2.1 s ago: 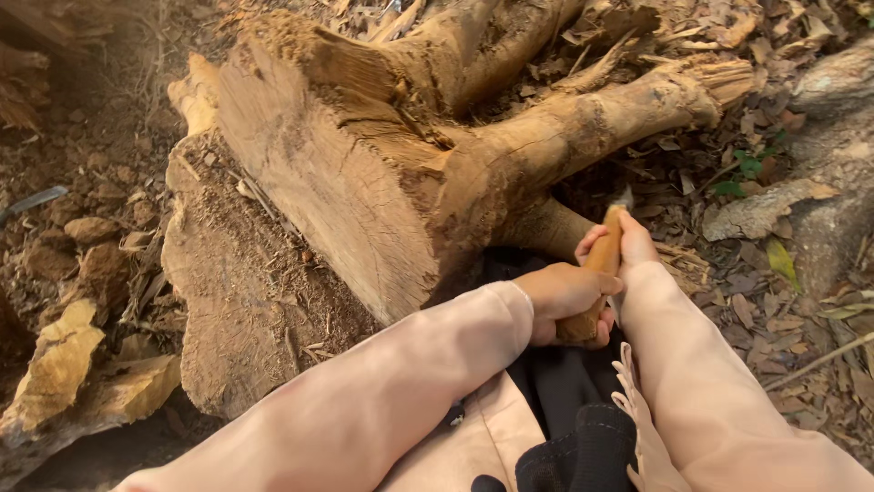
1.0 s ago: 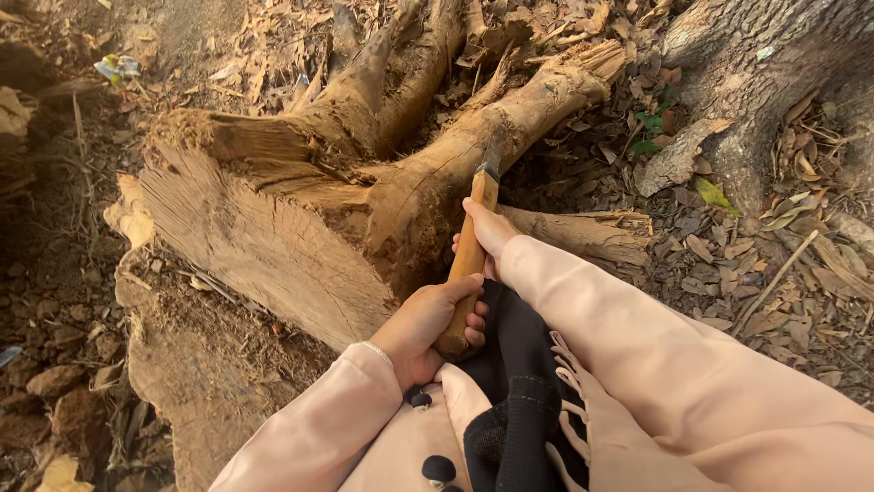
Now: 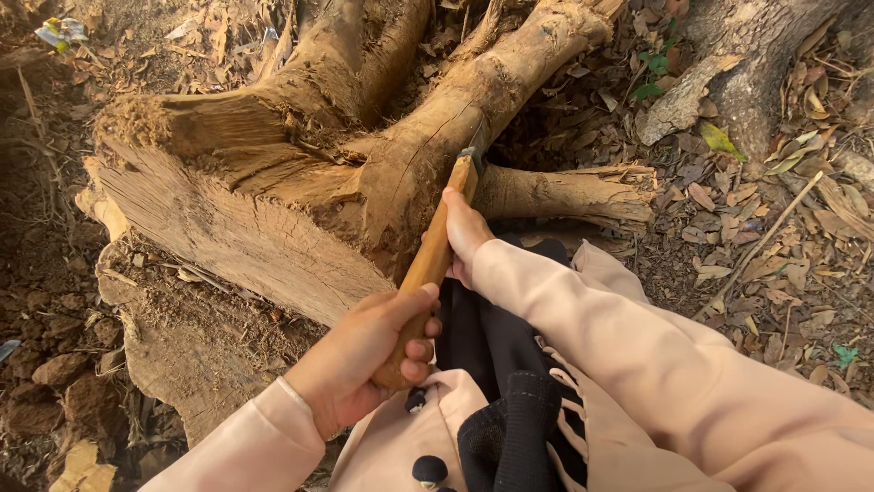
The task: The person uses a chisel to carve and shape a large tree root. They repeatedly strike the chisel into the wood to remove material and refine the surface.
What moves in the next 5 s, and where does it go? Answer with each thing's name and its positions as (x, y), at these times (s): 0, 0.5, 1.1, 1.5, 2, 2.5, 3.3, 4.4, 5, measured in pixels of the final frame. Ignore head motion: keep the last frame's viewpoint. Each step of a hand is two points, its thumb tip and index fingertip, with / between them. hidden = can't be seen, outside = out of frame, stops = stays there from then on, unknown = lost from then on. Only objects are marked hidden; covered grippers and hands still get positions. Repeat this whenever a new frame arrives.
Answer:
wooden-handled chisel: (436, 251) (483, 244) (476, 224) (484, 220) (483, 216) stops
left hand: (431, 284)/(433, 301) (508, 269)/(506, 291) (486, 247)/(488, 266) (495, 237)/(491, 263) (492, 229)/(488, 258) (491, 228)/(489, 254) (493, 230)/(492, 259) stops
right hand: (449, 189)/(433, 213) (483, 180)/(474, 214) (483, 166)/(474, 194) (489, 161)/(482, 184) (489, 155)/(483, 178) stops

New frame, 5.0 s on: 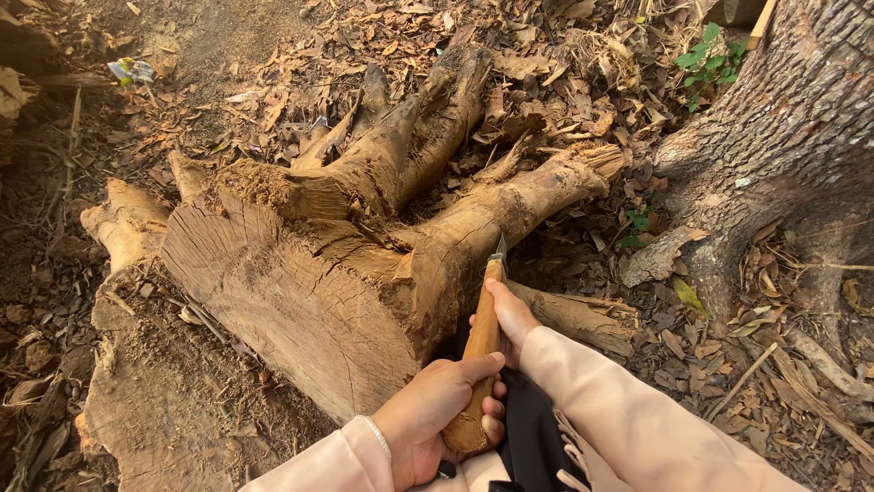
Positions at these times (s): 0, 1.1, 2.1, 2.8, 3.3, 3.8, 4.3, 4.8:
wooden-handled chisel: (483, 336) (482, 326) (473, 325) (465, 335) (464, 328) (466, 327) (483, 314) (474, 316)
left hand: (500, 355)/(493, 383) (497, 344)/(493, 372) (489, 356)/(491, 364) (476, 367)/(475, 385) (477, 370)/(464, 378) (477, 366)/(462, 375) (496, 344)/(487, 362) (489, 351)/(468, 360)
right hand: (492, 279)/(480, 299) (489, 272)/(479, 291) (480, 269)/(468, 283) (489, 276)/(469, 289) (488, 279)/(463, 299) (487, 273)/(464, 289) (499, 269)/(484, 278) (502, 267)/(473, 284)

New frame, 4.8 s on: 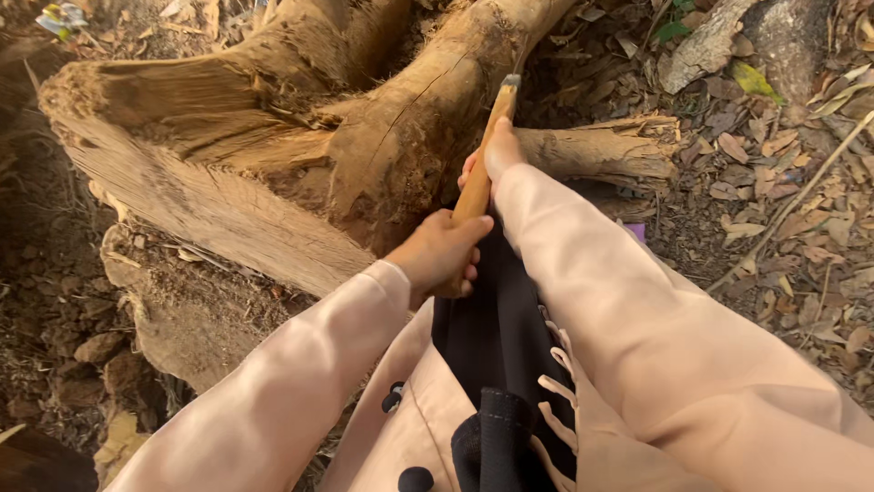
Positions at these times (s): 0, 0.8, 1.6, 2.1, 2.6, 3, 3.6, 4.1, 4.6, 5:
wooden-handled chisel: (479, 180) (472, 119) (508, 125) (466, 111) (540, 112) (501, 102) (600, 134) (532, 267) (486, 278) (477, 279)
left hand: (493, 217)/(474, 231) (480, 137)/(464, 160) (521, 144)/(507, 163) (463, 120)/(458, 134) (546, 156)/(511, 143) (499, 115)/(498, 131) (603, 158)/(592, 174) (539, 319)/(530, 328) (502, 325)/(513, 339) (477, 303)/(500, 343)
right hand: (508, 114)/(478, 145) (509, 72)/(478, 96) (539, 68)/(508, 92) (514, 65)/(483, 88) (566, 64)/(537, 87) (529, 62)/(505, 77) (644, 82)/(607, 110) (544, 209)/(528, 231) (475, 213)/(470, 238) (472, 209)/(465, 237)

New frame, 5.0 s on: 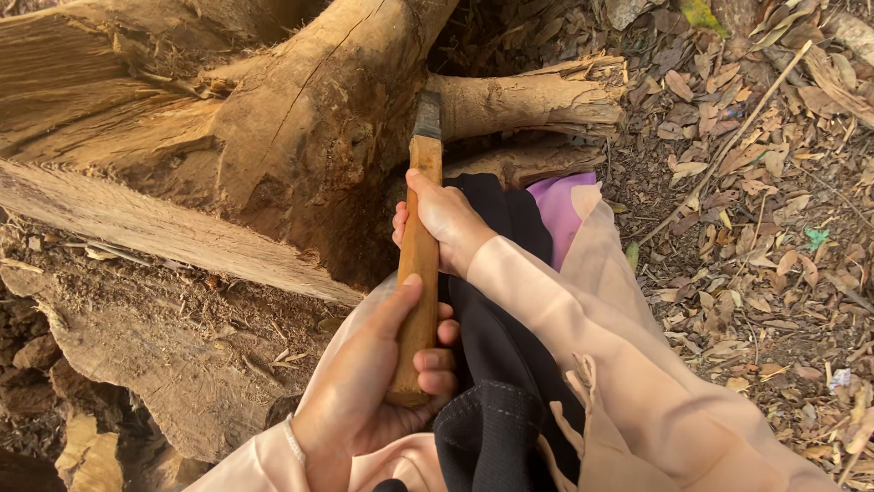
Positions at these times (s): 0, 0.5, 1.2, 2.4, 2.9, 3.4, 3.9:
wooden-handled chisel: (421, 246) (457, 232) (435, 209) (461, 172) (504, 202) (520, 212) (542, 211)
left hand: (417, 276)/(444, 315) (481, 266)/(496, 311) (442, 230)/(458, 257) (474, 172)/(483, 190) (510, 223)/(507, 249) (538, 229)/(534, 254) (572, 220)/(574, 248)
right hand: (412, 168)/(408, 199) (442, 157)/(432, 178) (432, 138)/(425, 151) (452, 120)/(443, 137) (511, 142)/(506, 159) (521, 155)/(514, 172) (529, 152)/(524, 170)

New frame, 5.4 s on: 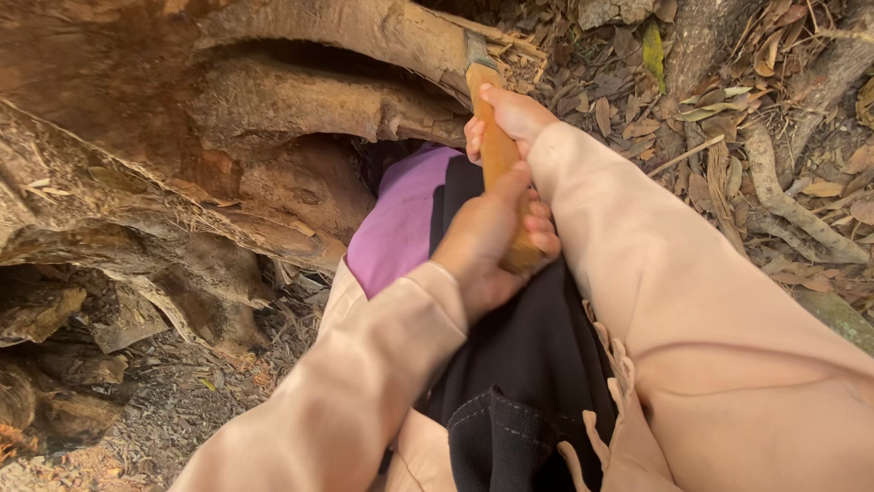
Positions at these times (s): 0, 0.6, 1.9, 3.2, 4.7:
wooden-handled chisel: (498, 153) (544, 161) (504, 145) (469, 159) (448, 176)
left hand: (518, 166)/(525, 192) (577, 182)/(584, 205) (508, 155)/(529, 179) (480, 145)/(486, 171) (445, 200)/(473, 230)
right hand: (481, 83)/(475, 102) (518, 95)/(507, 120) (477, 79)/(474, 105) (447, 83)/(458, 65) (434, 109)/(441, 86)

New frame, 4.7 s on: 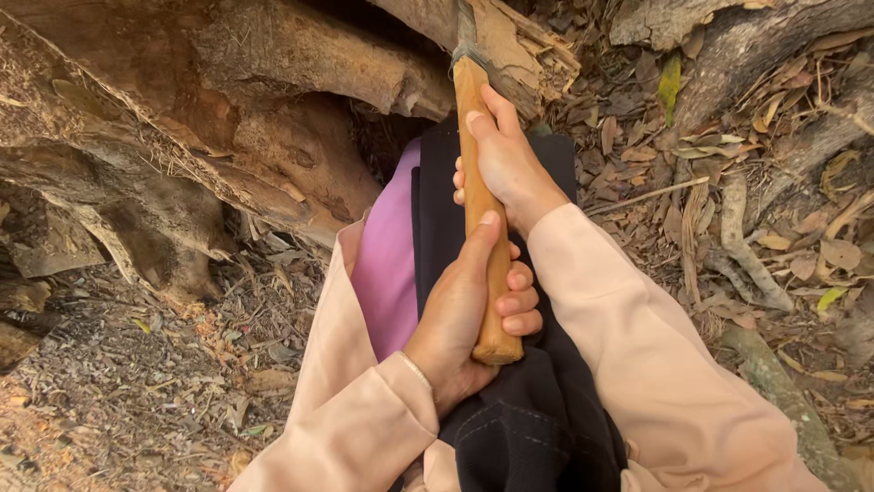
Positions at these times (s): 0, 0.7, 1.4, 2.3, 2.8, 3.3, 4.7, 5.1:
wooden-handled chisel: (482, 189) (516, 119) (487, 132) (421, 129) (398, 191) (416, 184) (402, 73) (348, 152)
left hand: (485, 220)/(506, 255) (549, 125)/(556, 153) (508, 148)/(525, 165) (407, 157)/(418, 199) (398, 251)/(405, 278) (414, 229)/(415, 272) (385, 72)/(399, 105) (309, 193)/(329, 247)
right hand: (478, 114)/(484, 87) (497, 42)/(488, 46) (481, 50)/(464, 71) (445, 67)/(420, 98) (426, 119)/(402, 142) (441, 117)/(412, 143) (425, 13)/(407, 32) (384, 92)/(360, 111)

